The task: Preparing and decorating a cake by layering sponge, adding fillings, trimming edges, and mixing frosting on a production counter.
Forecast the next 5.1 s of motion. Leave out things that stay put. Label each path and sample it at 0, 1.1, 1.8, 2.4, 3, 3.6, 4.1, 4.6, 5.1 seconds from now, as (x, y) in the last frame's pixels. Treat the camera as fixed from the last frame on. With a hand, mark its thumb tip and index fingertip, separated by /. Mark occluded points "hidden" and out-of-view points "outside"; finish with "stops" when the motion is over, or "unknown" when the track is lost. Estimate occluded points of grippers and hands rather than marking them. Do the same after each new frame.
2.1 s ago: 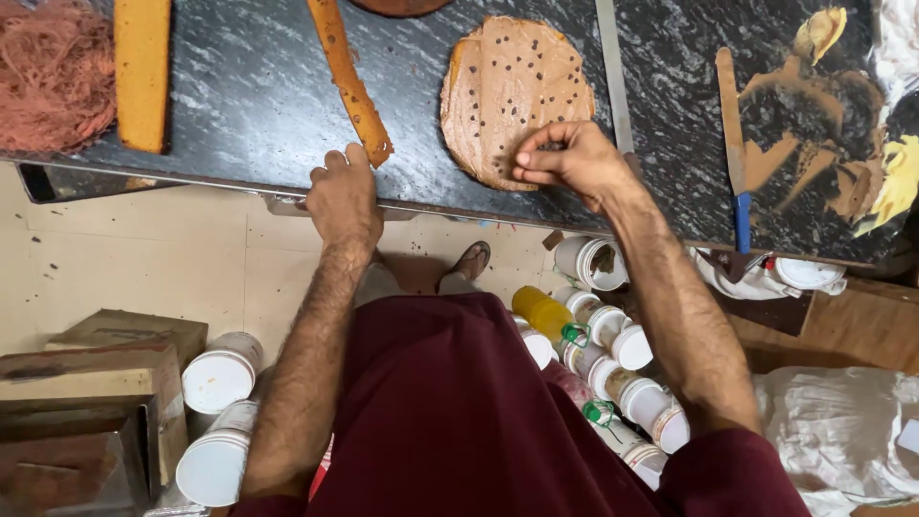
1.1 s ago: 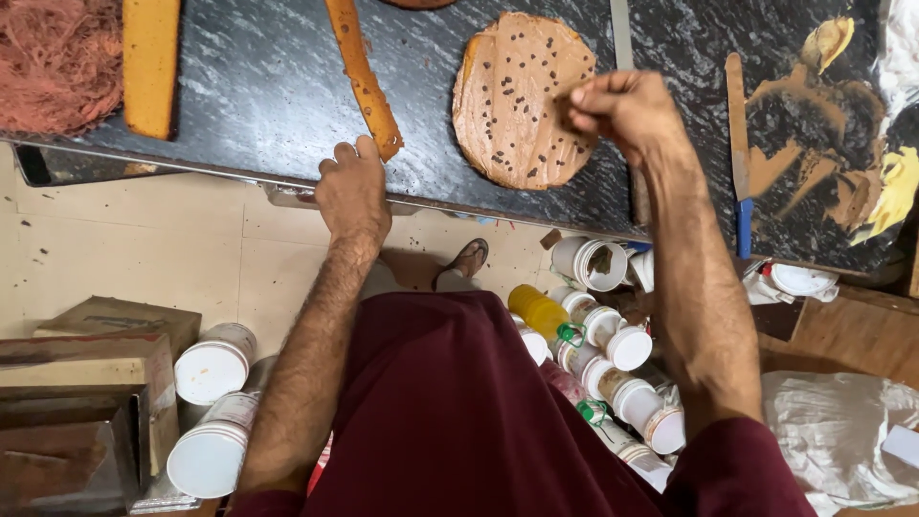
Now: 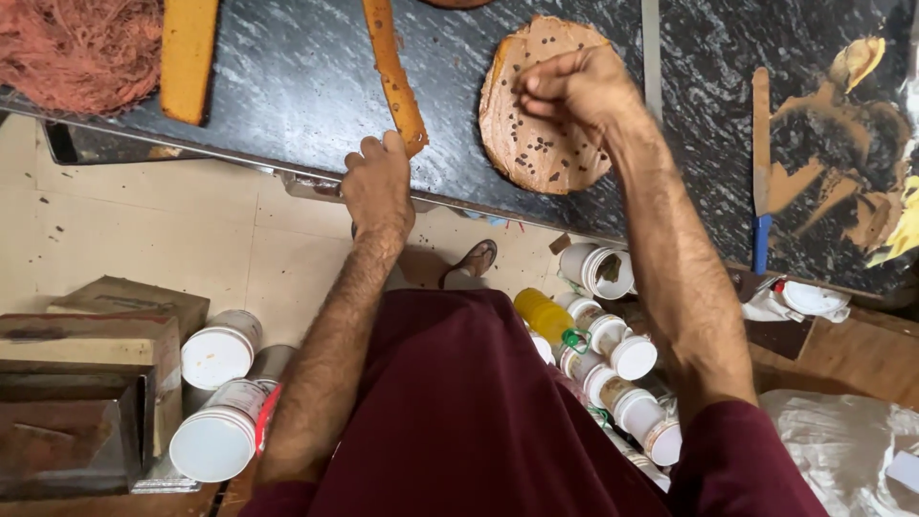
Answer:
left hand: (387, 186)/(386, 154) (390, 187)/(390, 161) (385, 189)/(385, 162) (385, 180)/(387, 160) (384, 174)/(385, 165) (379, 165)/(382, 160) (378, 194)/(366, 156) (425, 324)/(424, 296) (570, 313)/(569, 299)
right hand: (534, 82)/(524, 77) (637, 74)/(629, 61) (617, 58)/(607, 44) (624, 169)/(605, 156) (511, 63)/(501, 41) (420, 96)/(420, 83) (615, 133)/(617, 116) (563, 332)/(566, 325) (627, 354)/(617, 348)

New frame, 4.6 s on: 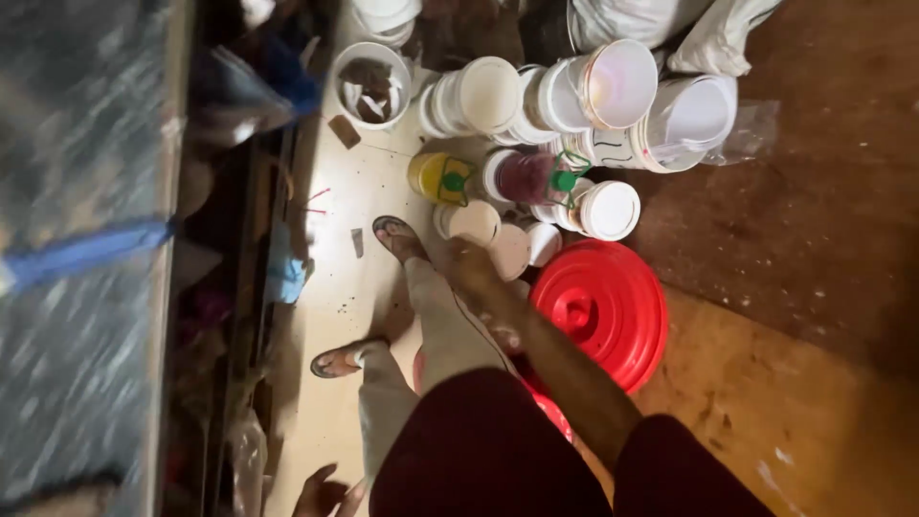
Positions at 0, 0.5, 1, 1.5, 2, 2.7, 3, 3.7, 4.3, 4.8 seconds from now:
white tub of crushed nuts: (553, 98) (553, 98) (488, 75) (413, 110) (475, 291) (349, 406) (357, 387) (364, 378) (199, 454) outside
round white tub lid: hidden hidden (507, 46) (437, 81) (508, 299) outside (61, 457) (73, 500) stops
empty white tub with stained rim: (606, 86) (606, 86) (547, 100) (558, 121) (778, 145) hidden hidden hidden hidden hidden
left hand: (362, 476)/(338, 458) (417, 243)/(401, 231) (487, 66)/(476, 72) (445, 92)/(428, 87) (452, 281)/(457, 260) outside outside outside outside outside
right hand: (438, 262)/(433, 250) (528, 102)/(520, 107) (555, 143)/(554, 131) (559, 162)/(548, 160) (555, 263)/(559, 237) outside outside outside outside outside

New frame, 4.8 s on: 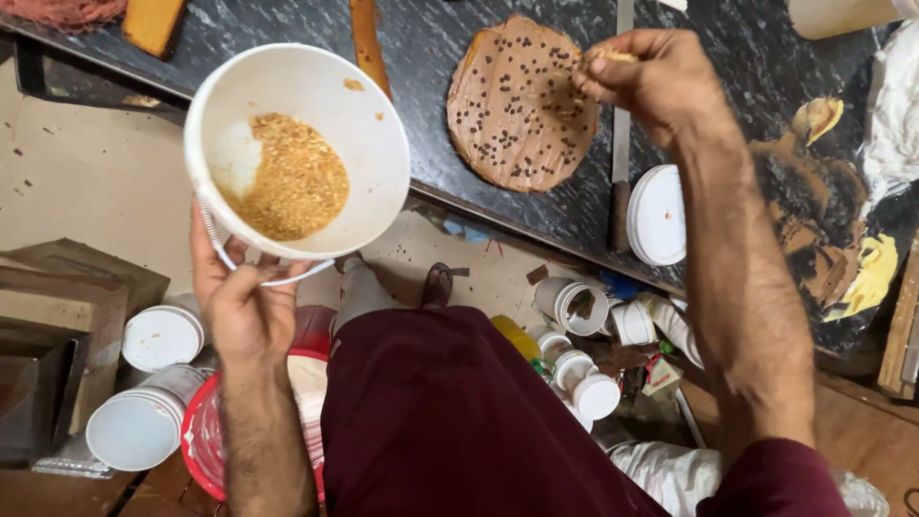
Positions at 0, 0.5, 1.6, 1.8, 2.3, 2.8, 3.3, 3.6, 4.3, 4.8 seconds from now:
white tub of crushed nuts: (297, 154) (280, 175) (247, 180) (233, 193) (250, 190) (292, 187) (287, 197) (312, 211) (371, 220) (436, 238)
left hand: (267, 271)/(203, 194) (251, 289)/(190, 205) (231, 293)/(170, 212) (223, 301)/(158, 219) (232, 301)/(179, 229) (259, 297)/(206, 209) (258, 301)/(207, 219) (268, 310)/(216, 222) (312, 309)/(266, 219) (362, 308)/(336, 226)
right hand: (599, 66)/(591, 61) (560, 84)/(551, 84) (513, 103)/(507, 102) (518, 61)/(507, 60) (607, 74)/(603, 72) (581, 157)/(572, 156) (582, 126)/(579, 126) (590, 63)/(584, 60) (582, 120)/(563, 112) (575, 159)/(548, 149)

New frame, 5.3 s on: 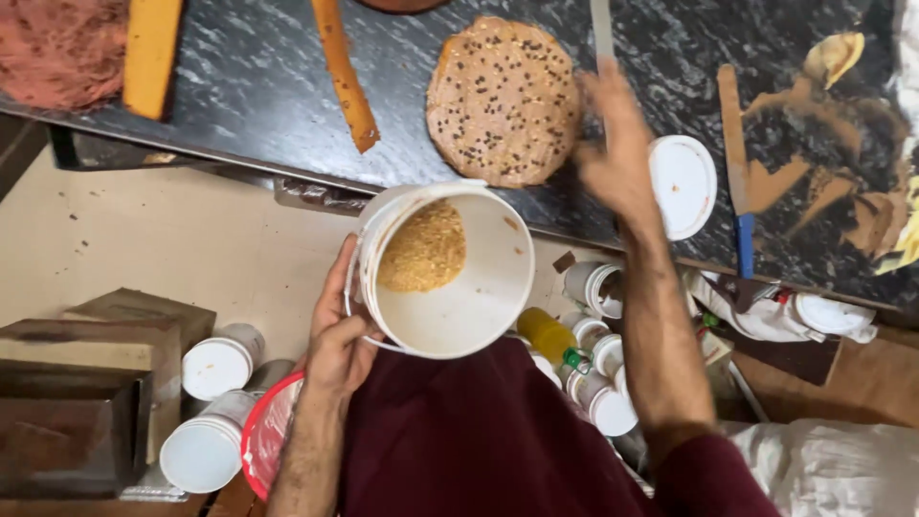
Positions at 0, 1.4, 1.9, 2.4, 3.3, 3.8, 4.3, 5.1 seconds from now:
round brown sponge layer: (404, 4) (404, 4) (404, 4) (404, 4) (404, 4) outside (578, 158) (518, 116)
white tub of crushed nuts: (445, 270) (654, 380) (660, 392) (687, 381) hidden hidden hidden hidden
round white tub lid: (681, 187) (675, 400) (670, 401) (691, 388) hidden hidden hidden hidden
left hand: (370, 326)/(350, 241) (590, 368)/(608, 333) (524, 331)/(523, 308) (485, 352)/(488, 329) (106, 23)/outside (297, 74)/(285, 52) (520, 205)/(498, 170) (502, 171)/(470, 145)
right hand: (590, 152)/(601, 84) (615, 401)/(637, 396) (641, 409)/(628, 402) (630, 385)/(638, 386) outside outside (626, 194)/(645, 164) (547, 165)/(584, 109)

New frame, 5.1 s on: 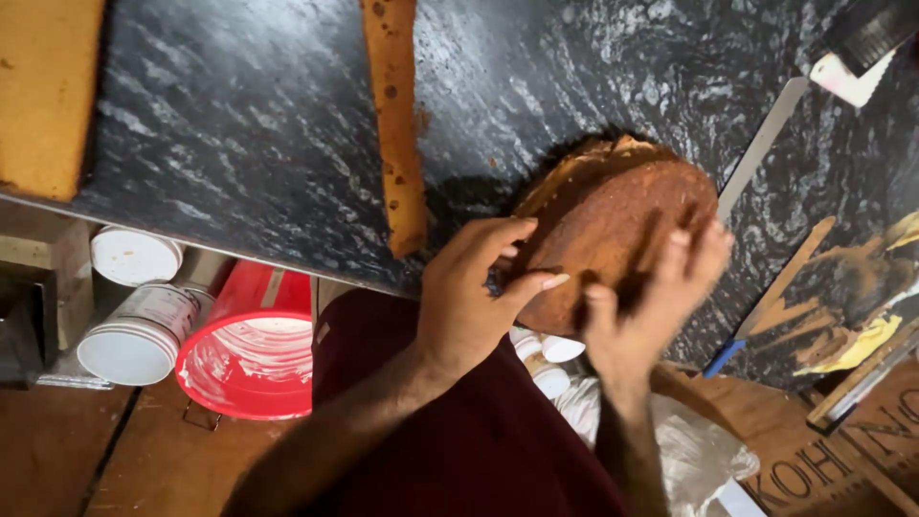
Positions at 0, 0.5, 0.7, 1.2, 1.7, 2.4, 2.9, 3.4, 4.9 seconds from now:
round brown sponge layer: (617, 244) (625, 256) (626, 257) (613, 273) (607, 254) (626, 247) (650, 282) (652, 277) (661, 292)
long knife with wooden handle: (758, 151) (758, 151) (758, 151) (758, 151) (758, 151) (758, 151) (758, 151) (758, 151) (674, 298)
left hand: (556, 279)/(531, 225) (608, 316)/(562, 244) (600, 291)/(557, 224) (534, 274)/(513, 221) (472, 257)/(480, 232) (598, 301)/(597, 262) (663, 294)/(693, 227) (661, 285)/(693, 223) (676, 299)/(712, 239)
right hand: (608, 271)/(690, 226) (592, 297)/(663, 246) (591, 300)/(661, 246) (579, 283)/(646, 225) (568, 238)/(630, 188) (664, 331)/(666, 317) (676, 346)/(706, 326) (597, 333)/(641, 303) (636, 364)/(667, 340)

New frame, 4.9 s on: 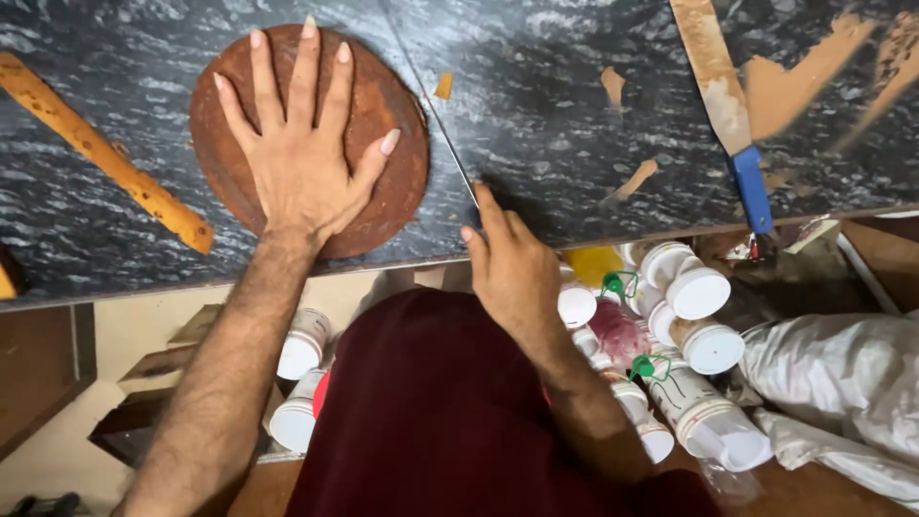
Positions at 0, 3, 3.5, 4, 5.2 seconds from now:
round brown sponge layer: (310, 141) hidden hidden (249, 149) hidden
long knife with wooden handle: (442, 132) (404, 181) (398, 191) (392, 203) (374, 201)
right hand: (468, 233)/(484, 183) (435, 280)/(446, 255) (433, 282)/(444, 260) (433, 300)/(445, 280) (394, 287)/(406, 262)

